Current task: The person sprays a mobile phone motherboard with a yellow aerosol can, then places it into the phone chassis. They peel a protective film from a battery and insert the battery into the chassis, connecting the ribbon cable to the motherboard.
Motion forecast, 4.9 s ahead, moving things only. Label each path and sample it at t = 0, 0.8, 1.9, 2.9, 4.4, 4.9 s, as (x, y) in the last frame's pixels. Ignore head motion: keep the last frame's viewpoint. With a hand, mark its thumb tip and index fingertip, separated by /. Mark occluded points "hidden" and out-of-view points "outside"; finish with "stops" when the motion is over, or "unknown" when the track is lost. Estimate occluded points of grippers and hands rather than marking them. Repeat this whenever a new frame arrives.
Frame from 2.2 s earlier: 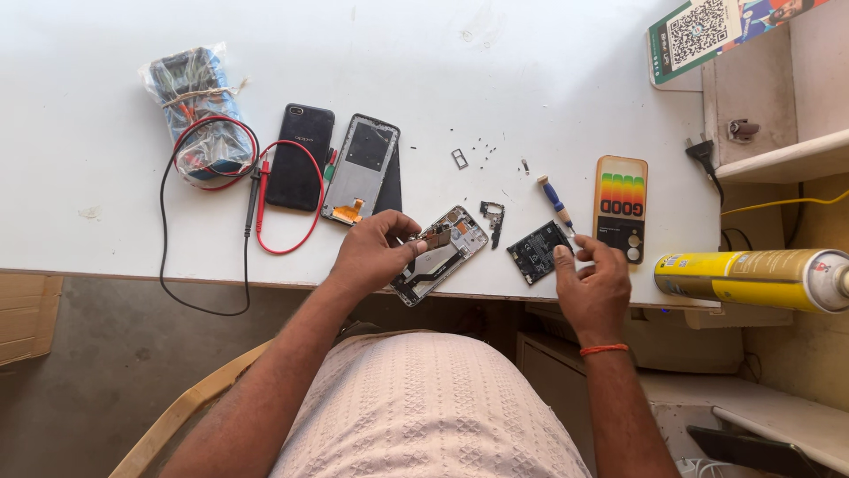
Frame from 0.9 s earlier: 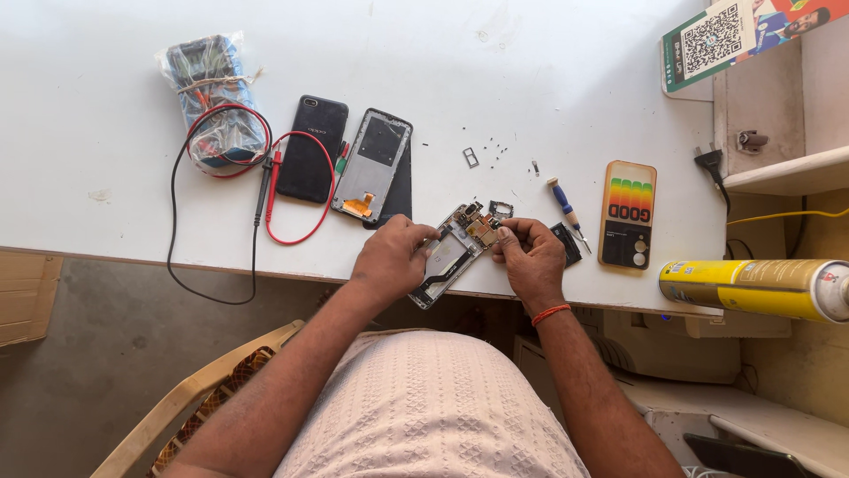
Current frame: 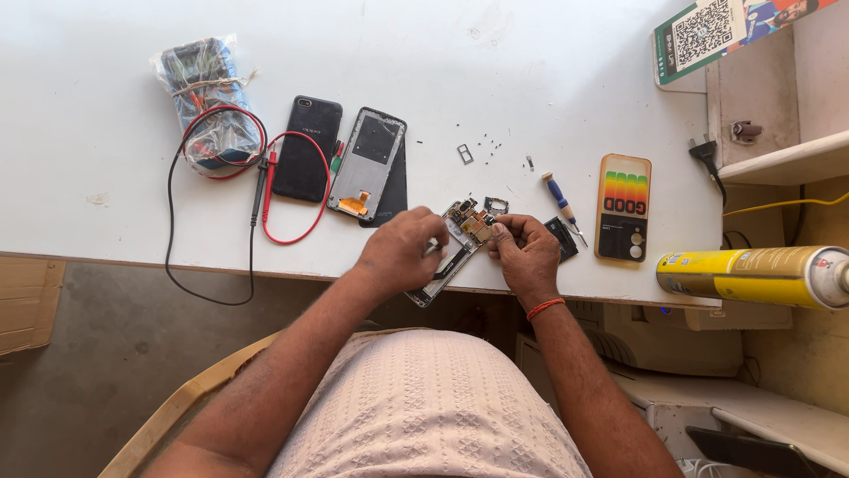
left hand: (443, 253)/(439, 244) (457, 280)/(448, 260) (449, 274)/(442, 268) (452, 274)/(443, 267) (450, 279)/(447, 215) (455, 283)/(448, 201)
right hand: (496, 226)/(496, 223) (493, 225)/(494, 223) (480, 225)/(483, 223) (478, 230)/(485, 224) (474, 240)/(484, 224) (476, 245)/(492, 235)

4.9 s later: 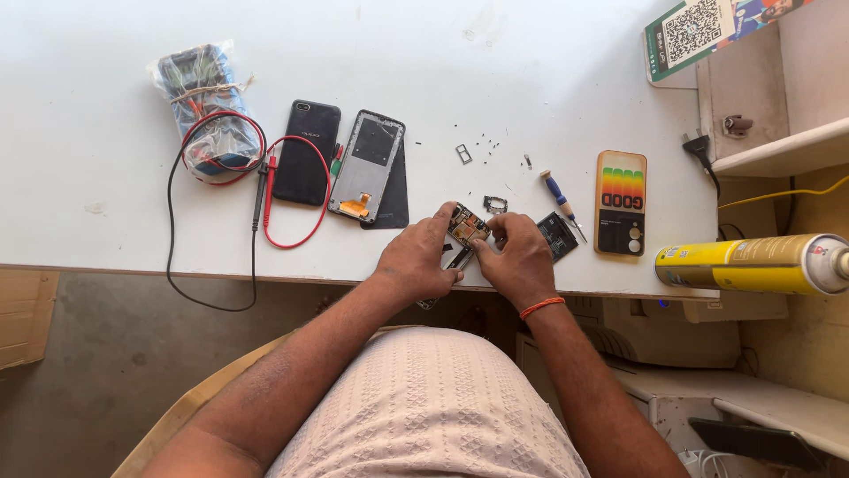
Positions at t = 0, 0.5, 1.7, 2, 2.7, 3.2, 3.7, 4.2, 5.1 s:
left hand: (457, 280)/(446, 201) (458, 273)/(447, 203) (457, 279)/(445, 211) (457, 277)/(446, 208) (465, 270)/(453, 203) (463, 270)/(446, 195) (463, 269)/(455, 250) (463, 268)/(456, 237) (459, 271)/(453, 223)
right hand: (476, 243)/(491, 232) (477, 232)/(479, 229) (485, 225)/(483, 234) (483, 224)/(483, 233) (509, 198)/(508, 205) (486, 231)/(485, 221) (486, 225)/(488, 213) (485, 223)/(486, 212) (484, 229)/(481, 225)

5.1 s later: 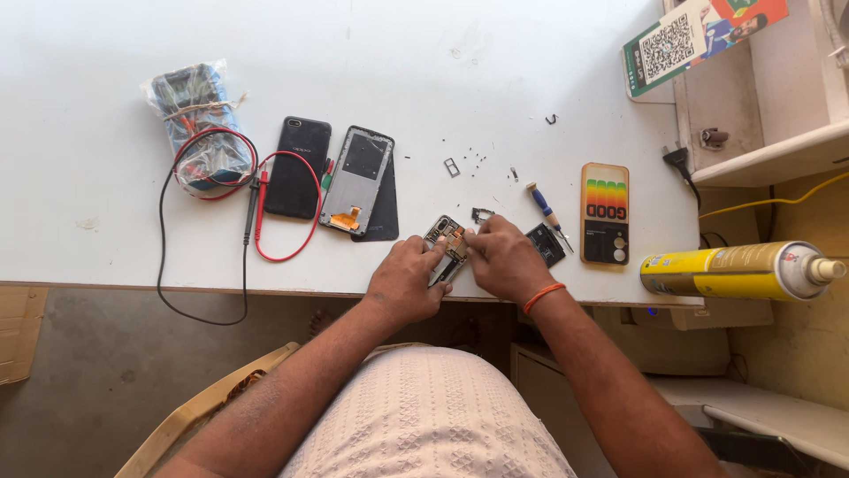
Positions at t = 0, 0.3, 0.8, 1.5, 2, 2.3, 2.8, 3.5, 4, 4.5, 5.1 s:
right hand: (471, 247)/(468, 243) (470, 245)/(476, 239) (471, 235)/(475, 235) (466, 232)/(471, 231) (470, 234)/(474, 236) (470, 228)/(474, 238) (466, 230)/(473, 236) (462, 226)/(470, 231) (463, 225)/(471, 230) (457, 222)/(466, 227) (453, 229)/(474, 232)

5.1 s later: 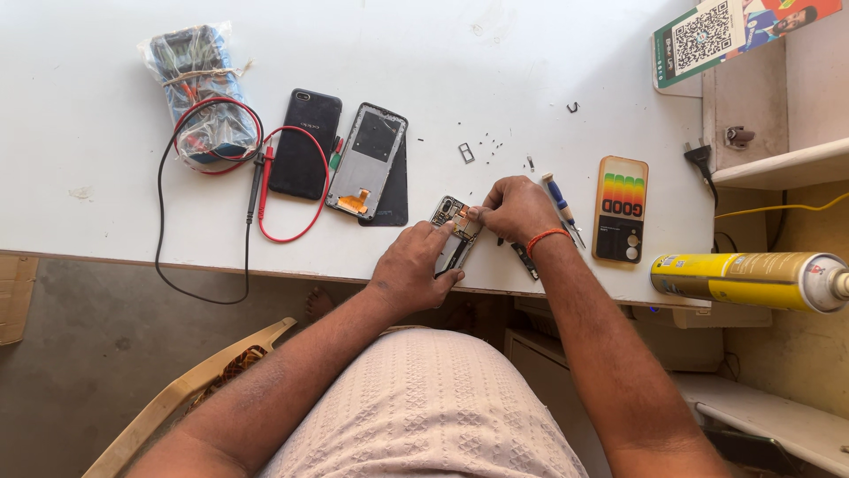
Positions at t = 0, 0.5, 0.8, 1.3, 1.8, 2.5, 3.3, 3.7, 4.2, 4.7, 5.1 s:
open phone chassis: (444, 244) (447, 255) (445, 253) (444, 262) (440, 267) (443, 257) (436, 262) (439, 257) stops
left hand: (458, 277)/(447, 225) (461, 271)/(440, 213) (438, 261)/(414, 217) (440, 246)/(421, 225) (434, 212)/(443, 223) (418, 202)/(430, 209) (422, 206)/(431, 214) (421, 200)/(431, 210) stops
right hand: (467, 215)/(489, 219) (475, 214)/(487, 219) (481, 221)/(486, 217) (471, 213)/(473, 212) (468, 218)/(467, 221) (459, 225)/(466, 202) (461, 229)/(471, 221) (467, 221)/(472, 220) (463, 214)/(467, 214) stops

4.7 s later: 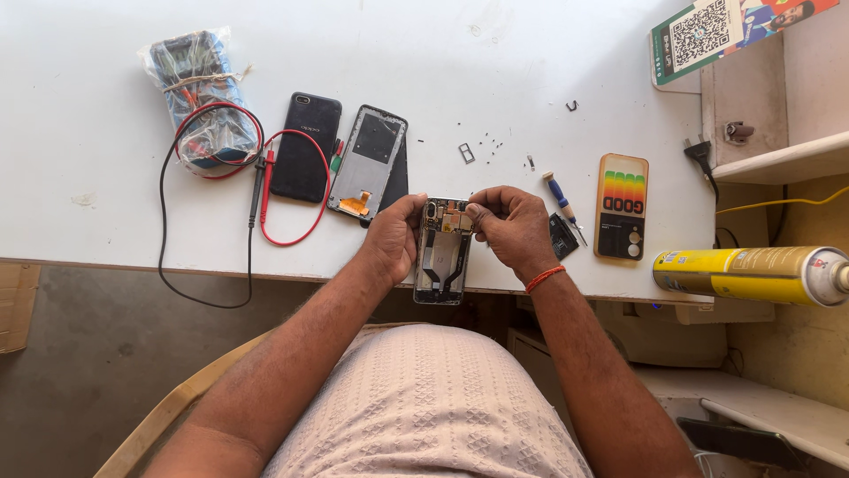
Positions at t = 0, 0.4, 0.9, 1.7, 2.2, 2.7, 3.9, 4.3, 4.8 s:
phone motherboard: (450, 216) (447, 215) (443, 215) (445, 218) (445, 217) (444, 220) (446, 219) (445, 243) (483, 243)
left hand: (420, 195)/(436, 203) (419, 193)/(436, 202) (427, 197)/(439, 208) (437, 207)/(440, 212) (439, 205)/(442, 211) (437, 207)/(443, 211) (418, 198)/(440, 207) (416, 198)/(432, 206) (423, 202)/(436, 207)
right hand: (468, 208)/(470, 207) (465, 206)/(468, 205) (460, 207)/(465, 205) (469, 212)/(464, 220) (468, 215)/(462, 215) (463, 213)/(461, 220) (453, 235)/(464, 208) (466, 252)/(471, 255) (497, 254)/(504, 255)

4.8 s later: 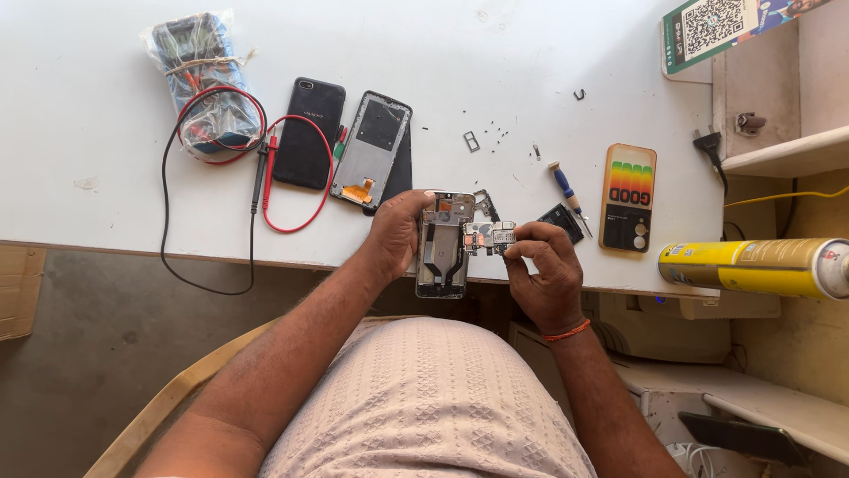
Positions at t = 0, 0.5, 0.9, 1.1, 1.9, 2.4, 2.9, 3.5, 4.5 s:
phone motherboard: (490, 238) (514, 207) (468, 197) (453, 203) (450, 215) (452, 213) (454, 212) (453, 213) (447, 215)
left hand: (428, 194)/(442, 199) (443, 214)/(443, 199) (445, 222)/(444, 198) (443, 229)/(446, 197) (424, 201)/(443, 191) (423, 194)/(444, 186) (424, 194)/(445, 187) (425, 194)/(446, 188) (431, 192)/(443, 191)
right hand: (504, 249)/(511, 251) (514, 226)/(530, 214) (487, 199)/(482, 192) (474, 207)/(467, 195) (470, 215)/(464, 211) (472, 215)/(463, 208) (471, 212)/(464, 208) (472, 214)/(464, 210) (463, 213)/(461, 205)

